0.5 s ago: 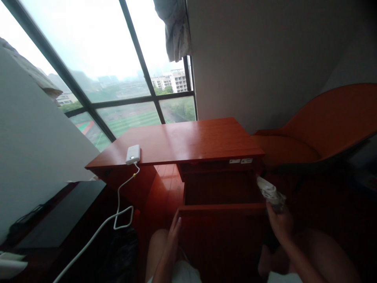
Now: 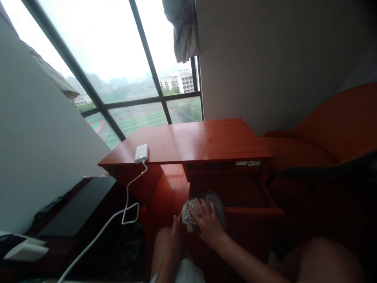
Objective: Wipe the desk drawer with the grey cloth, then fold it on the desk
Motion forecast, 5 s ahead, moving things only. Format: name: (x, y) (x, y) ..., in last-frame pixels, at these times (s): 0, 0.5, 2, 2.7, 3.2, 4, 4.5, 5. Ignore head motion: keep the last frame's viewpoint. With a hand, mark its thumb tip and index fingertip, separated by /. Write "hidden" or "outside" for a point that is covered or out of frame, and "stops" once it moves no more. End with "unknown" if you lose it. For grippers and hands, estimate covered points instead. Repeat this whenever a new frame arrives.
grey patterned cloth: (203, 211) (219, 211) (257, 218) (237, 222) (239, 234) (248, 224) (246, 229) (236, 210)
red-brown wooden desk drawer: (234, 200) hidden (228, 169) stops
right hand: (197, 227)/(190, 209) (218, 221)/(208, 214) (271, 218)/(265, 214) (245, 227)/(243, 215) (254, 227)/(250, 225) (258, 225)/(256, 217) (261, 210)/(261, 204) (247, 209)/(241, 208)

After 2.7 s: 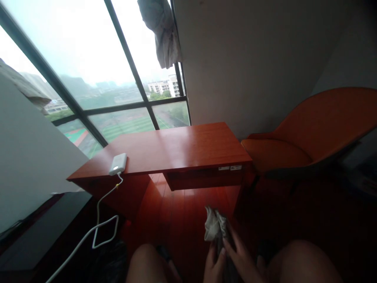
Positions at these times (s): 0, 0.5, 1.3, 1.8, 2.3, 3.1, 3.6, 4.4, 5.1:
grey patterned cloth: (218, 234) (220, 247) (228, 236) (225, 242) (214, 222) (222, 220) (220, 205) (227, 208) (226, 203)
left hand: (222, 250)/(222, 238) (210, 247)/(209, 237) (209, 236)/(198, 215) (217, 235)/(215, 225) (220, 240)/(220, 226) (180, 205)/(182, 203) (178, 186)/(179, 185) (186, 185)/(185, 178) (190, 189)/(190, 181)
right hand: (225, 239)/(225, 225) (235, 238)/(232, 235) (238, 236)/(236, 227) (240, 219)/(241, 213) (224, 220)/(220, 219) (262, 203)/(260, 199) (267, 185)/(264, 181) (277, 180)/(272, 176) (267, 188)/(265, 182)

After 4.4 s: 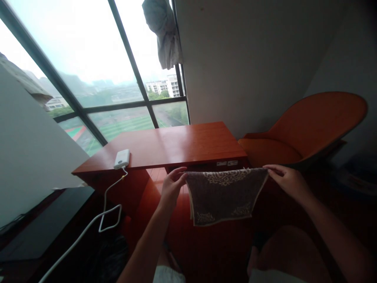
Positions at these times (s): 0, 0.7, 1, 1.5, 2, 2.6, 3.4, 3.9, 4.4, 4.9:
grey patterned cloth: (224, 195) (223, 192) (223, 195) (225, 197) (225, 215) (225, 207) (215, 201) (215, 176) (203, 137) (203, 147)
left hand: (188, 174)/(186, 169) (190, 180)/(191, 173) (188, 178)/(189, 179) (192, 176)/(191, 181) (226, 192)/(229, 193) (221, 196)/(225, 192) (206, 187)/(210, 185) (196, 142)/(196, 140) (193, 115)/(191, 112) (191, 160)/(197, 157)
right hand: (268, 171)/(263, 168) (259, 178)/(257, 173) (264, 180)/(262, 178) (259, 180)/(263, 183) (228, 192)/(229, 192) (238, 193)/(232, 188) (237, 192)/(236, 192) (230, 141)/(228, 134) (211, 113)/(212, 113) (221, 158)/(216, 157)

